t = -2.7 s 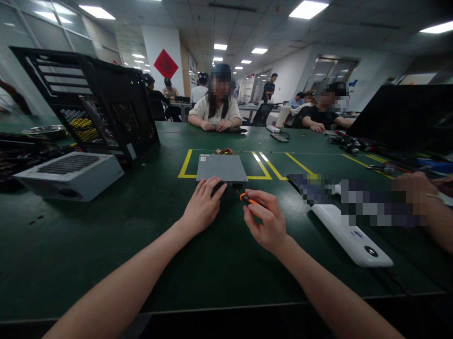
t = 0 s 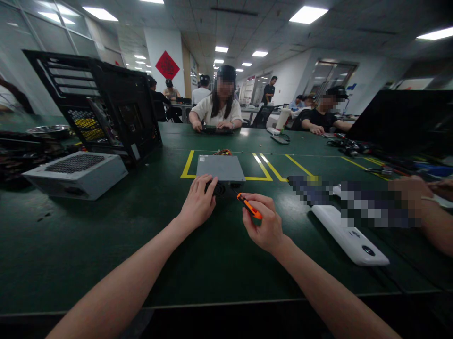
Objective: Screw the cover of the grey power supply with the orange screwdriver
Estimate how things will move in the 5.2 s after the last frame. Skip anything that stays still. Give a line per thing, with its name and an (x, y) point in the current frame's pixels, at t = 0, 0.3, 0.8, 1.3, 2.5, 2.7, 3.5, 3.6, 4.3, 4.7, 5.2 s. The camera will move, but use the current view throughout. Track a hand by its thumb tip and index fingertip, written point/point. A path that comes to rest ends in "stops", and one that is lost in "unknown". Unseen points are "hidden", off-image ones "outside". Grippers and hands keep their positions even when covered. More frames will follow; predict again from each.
orange and black screwdriver: (246, 202) (248, 201) (248, 200) (244, 198) (262, 198) (262, 202) (265, 202) (273, 203) (271, 203) (263, 207) (269, 205)
left hand: (213, 196)/(219, 179) (214, 195)/(218, 178) (215, 198)/(226, 188) (216, 198)/(226, 188) (229, 212)/(234, 211) (230, 211)/(230, 212) (226, 206)/(228, 205) (224, 203)/(226, 202) stops
right hand: (245, 212)/(245, 203) (247, 210)/(247, 200) (249, 206)/(249, 196) (244, 209)/(243, 198) (258, 203)/(266, 190) (258, 202)/(266, 191) (263, 202)/(272, 194) (271, 202)/(283, 192) (268, 203)/(283, 192) (262, 208)/(279, 197) (268, 206)/(287, 197)

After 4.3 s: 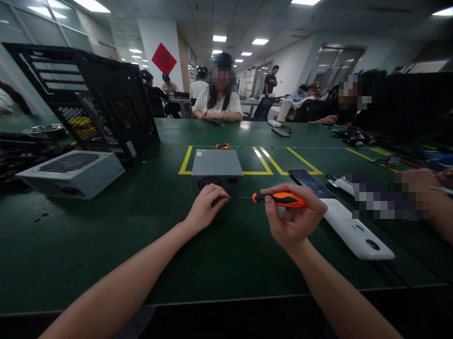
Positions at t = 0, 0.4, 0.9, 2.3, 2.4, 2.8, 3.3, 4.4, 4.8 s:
orange and black screwdriver: (269, 199) (261, 203) (267, 201) (260, 219) (261, 219) (279, 208) (284, 223) (256, 239) (257, 216)
right hand: (266, 198)/(282, 187) (260, 204)/(277, 193) (266, 202)/(286, 192) (250, 223)/(257, 213) (251, 223)/(260, 214) (270, 208)/(297, 198) (270, 223)/(303, 213) (248, 239)/(253, 243) (251, 215)/(250, 214)

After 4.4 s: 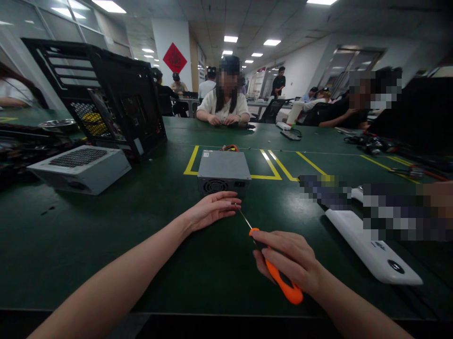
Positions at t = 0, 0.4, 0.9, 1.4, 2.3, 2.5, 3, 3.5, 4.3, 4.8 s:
orange and black screwdriver: (265, 252) (267, 226) (264, 222) (264, 216) (264, 209) (261, 213) (272, 210) (280, 206) (268, 206) (267, 203)
left hand: (231, 204)/(236, 195) (230, 200)/(234, 194) (229, 200)/(234, 194) (229, 200)/(234, 195) (222, 196)/(229, 182) (231, 202)/(238, 190) (242, 214)/(248, 218) (231, 200)/(237, 188) (229, 200)/(235, 191) (226, 199)/(233, 188)
right hand: (256, 251)/(262, 257) (259, 223)/(258, 223) (257, 221)/(256, 217) (256, 222)/(258, 211) (268, 207)/(263, 200) (269, 211)/(265, 204) (290, 204)/(296, 190) (277, 213)/(286, 204) (265, 213)/(270, 205) (269, 211)/(269, 205)

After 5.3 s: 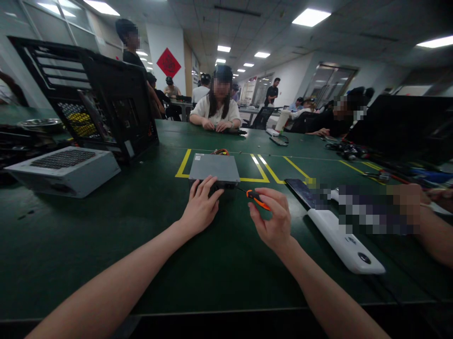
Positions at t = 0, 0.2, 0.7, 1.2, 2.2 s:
left hand: (216, 201)/(224, 191) (216, 203)/(227, 192) (221, 204)/(234, 192) stops

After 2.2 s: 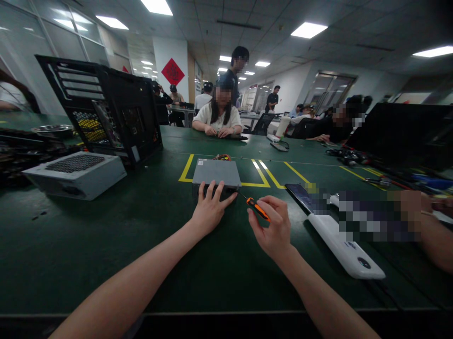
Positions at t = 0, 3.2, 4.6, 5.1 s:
grey power supply with coloured cables: (217, 178) hidden hidden (36, 254)

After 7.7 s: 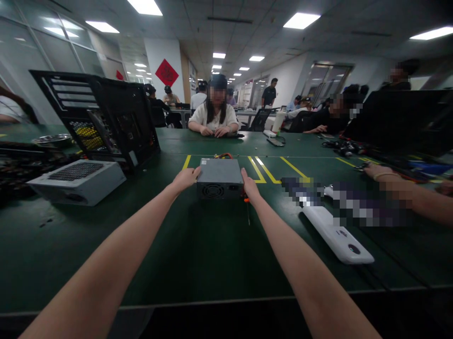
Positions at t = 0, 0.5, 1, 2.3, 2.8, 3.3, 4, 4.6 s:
orange and black screwdriver: (246, 199) (261, 198) (258, 200) (268, 200) (261, 203) (276, 210) (269, 214) (244, 222)
right hand: (242, 171)/(241, 178) (269, 173)/(262, 179) (263, 171)/(256, 179) (278, 169)/(269, 179) (271, 174)/(264, 181) (305, 191)/(291, 199) (328, 200)/(283, 206) (244, 227)/(243, 225)

